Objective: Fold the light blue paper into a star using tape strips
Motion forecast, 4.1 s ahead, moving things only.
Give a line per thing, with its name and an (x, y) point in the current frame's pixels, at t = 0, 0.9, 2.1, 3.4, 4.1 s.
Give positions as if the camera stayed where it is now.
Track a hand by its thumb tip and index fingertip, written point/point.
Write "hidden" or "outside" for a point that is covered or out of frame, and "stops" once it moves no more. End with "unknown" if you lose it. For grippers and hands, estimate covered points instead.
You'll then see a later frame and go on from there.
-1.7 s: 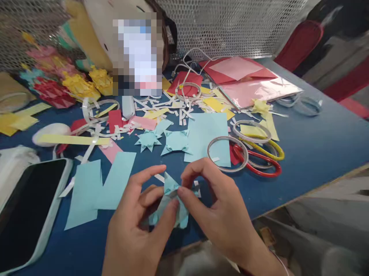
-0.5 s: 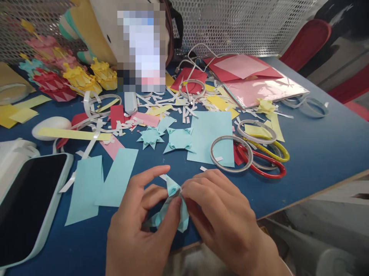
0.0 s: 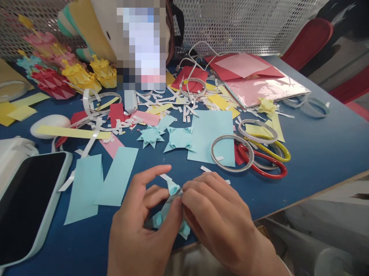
light blue origami star: (172, 209) (179, 211) (178, 204) (182, 189) (177, 182)
roll of double-sided tape: (232, 153) (232, 153) (232, 153) (234, 153) (225, 162)
short white tape strip: (180, 194) (183, 194) (210, 170) (209, 171) hidden
left hand: (176, 189)/(170, 169) (181, 188)/(170, 169) (176, 189)/(168, 170) (177, 188)/(186, 166) (189, 206)/(209, 193)
right hand: (187, 197)/(178, 212) (197, 190)/(195, 200) (220, 169)/(211, 168) (238, 169)/(226, 173) (226, 183)/(210, 179)

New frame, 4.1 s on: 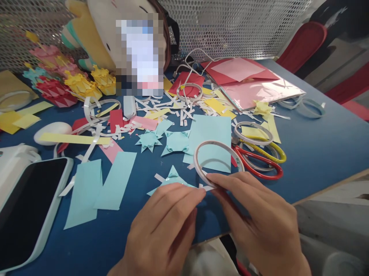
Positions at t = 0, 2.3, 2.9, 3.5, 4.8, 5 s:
light blue origami star: (173, 185) (173, 185) (178, 193) (167, 200) (172, 210) (172, 210)
roll of double-sided tape: (219, 165) (215, 155) stops
short white tape strip: hidden (194, 178) (187, 172) (187, 178) (178, 202) (177, 201)
left hand: (185, 209)/(203, 195) (161, 186)/(159, 171) (172, 189)/(164, 165) (174, 189)/(147, 161) (178, 197)/(163, 171) (177, 197)/(166, 171)
right hand: (220, 185)/(205, 182) (203, 185)/(202, 193) (190, 194)/(190, 182) (180, 214)/(188, 192) (186, 192)/(196, 211) (186, 192)/(196, 210)

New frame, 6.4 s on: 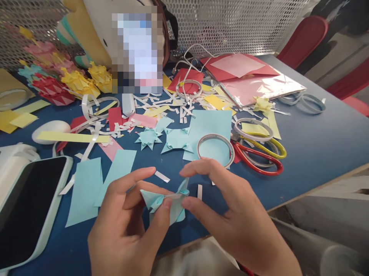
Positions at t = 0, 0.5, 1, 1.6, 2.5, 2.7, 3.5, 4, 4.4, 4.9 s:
light blue origami star: (168, 205) (176, 202) (174, 202) (167, 197) (166, 200) (167, 201) (167, 205) (170, 205) stops
short white tape strip: (175, 197) (180, 192) (177, 188) (173, 188) (172, 190) (173, 191) hidden hidden (175, 197) (179, 197)
left hand: (165, 192)/(154, 171) (177, 192)/(157, 167) (176, 189)/(158, 168) (177, 187)/(159, 178) (172, 192)/(148, 226) (172, 194)/(151, 227) (173, 196)/(153, 229) (173, 198)/(155, 227) (172, 195)/(154, 229) (174, 198)/(157, 229)
right hand: (186, 190)/(184, 181) (191, 185)/(189, 184) (186, 182)/(188, 176) (187, 189)/(173, 201) (186, 189)/(177, 205) (185, 187)/(179, 204) (184, 194)/(179, 211) (189, 188)/(192, 201) (184, 188)/(195, 190) (186, 186)/(193, 192)

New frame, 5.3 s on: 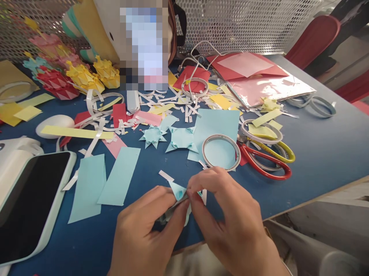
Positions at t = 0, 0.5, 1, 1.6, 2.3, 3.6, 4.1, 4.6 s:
light blue origami star: (179, 204) (176, 200) (180, 199) (177, 205) (177, 196) (175, 180) stops
roll of double-sided tape: (221, 153) (221, 153) (221, 153) (221, 153) (221, 153) (213, 169) (211, 182) (252, 146)
short white tape strip: (186, 196) (222, 183) stops
left hand: (180, 198)/(167, 231) (170, 195)/(153, 230) (183, 194)/(174, 217) (173, 191)/(166, 212) (180, 192)/(168, 169) (182, 197)/(191, 199) (186, 205)/(184, 227) (121, 189)/(146, 180)
right hand: (199, 189)/(191, 196) (235, 179)/(230, 180) (202, 182)/(201, 181) (185, 202)/(188, 186) (195, 189)/(196, 172) (208, 193)/(191, 192) (204, 213)/(187, 218) (245, 165)/(255, 134)

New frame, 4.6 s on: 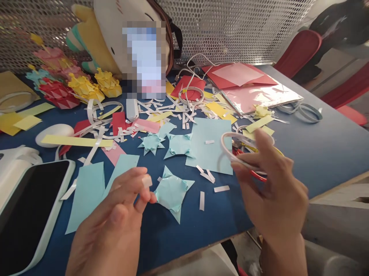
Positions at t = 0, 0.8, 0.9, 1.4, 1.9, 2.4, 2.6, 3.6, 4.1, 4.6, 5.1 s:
light blue origami star: (172, 192) (172, 192) (172, 192) (177, 197) (167, 202) (169, 208) (170, 208) (171, 210) (168, 207) (172, 205) (174, 207)
roll of double-sided tape: (244, 152) (223, 166) stops
short white tape strip: (146, 181) (186, 194) (197, 182) (175, 165) (190, 162) (177, 197) (177, 197) (177, 197) (173, 196) (172, 195) (175, 192)
left hand: (123, 196)/(146, 187) (162, 206)/(171, 192) (162, 200)/(159, 182) (168, 198)/(166, 172) (178, 194)/(154, 167) (178, 197)/(157, 175) (178, 198)/(157, 177) (178, 198)/(159, 178) (173, 196)/(156, 179) (171, 194)/(149, 174) (177, 194)/(152, 173)
right hand: (240, 170)/(246, 142) (195, 192)/(198, 204) (200, 182)/(198, 192) (187, 192)/(180, 172) (183, 198)/(190, 173) (192, 187)/(186, 201) (191, 188)/(187, 204) (188, 186)/(186, 202) (185, 184)/(187, 200) (185, 182)/(194, 176) (187, 189)/(184, 185)

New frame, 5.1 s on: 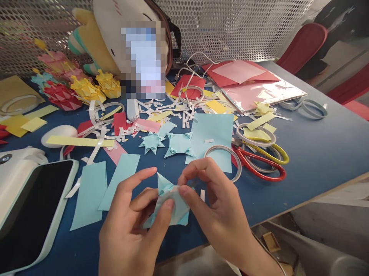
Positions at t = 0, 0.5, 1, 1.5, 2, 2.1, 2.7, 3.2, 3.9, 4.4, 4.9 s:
light blue origami star: (171, 204) (168, 206) (167, 210) (165, 211) (169, 212) (170, 211) (171, 206) (173, 204) (179, 202) stops
short white tape strip: (174, 190) (172, 193) (172, 196) (173, 197) (175, 198) (175, 198) (175, 197) (215, 173) hidden hidden hidden
left hand: (175, 191)/(151, 172) (174, 191)/(156, 172) (171, 195)/(156, 173) (166, 193)/(158, 172) (173, 197)/(159, 172) (173, 196)/(159, 172) (174, 194)/(164, 170) (173, 191)/(153, 170) (177, 191)/(160, 173) (177, 190)/(160, 173) (175, 191)/(162, 172)
right hand: (185, 187)/(182, 183) (183, 194)/(174, 195) (182, 196)/(172, 197) (181, 203)/(172, 211) (187, 191)/(188, 194) (186, 191)/(188, 192) (188, 190)/(178, 193) (222, 171)/(217, 168) (192, 192)/(189, 177) (190, 205)/(189, 180) (194, 196)/(186, 171)

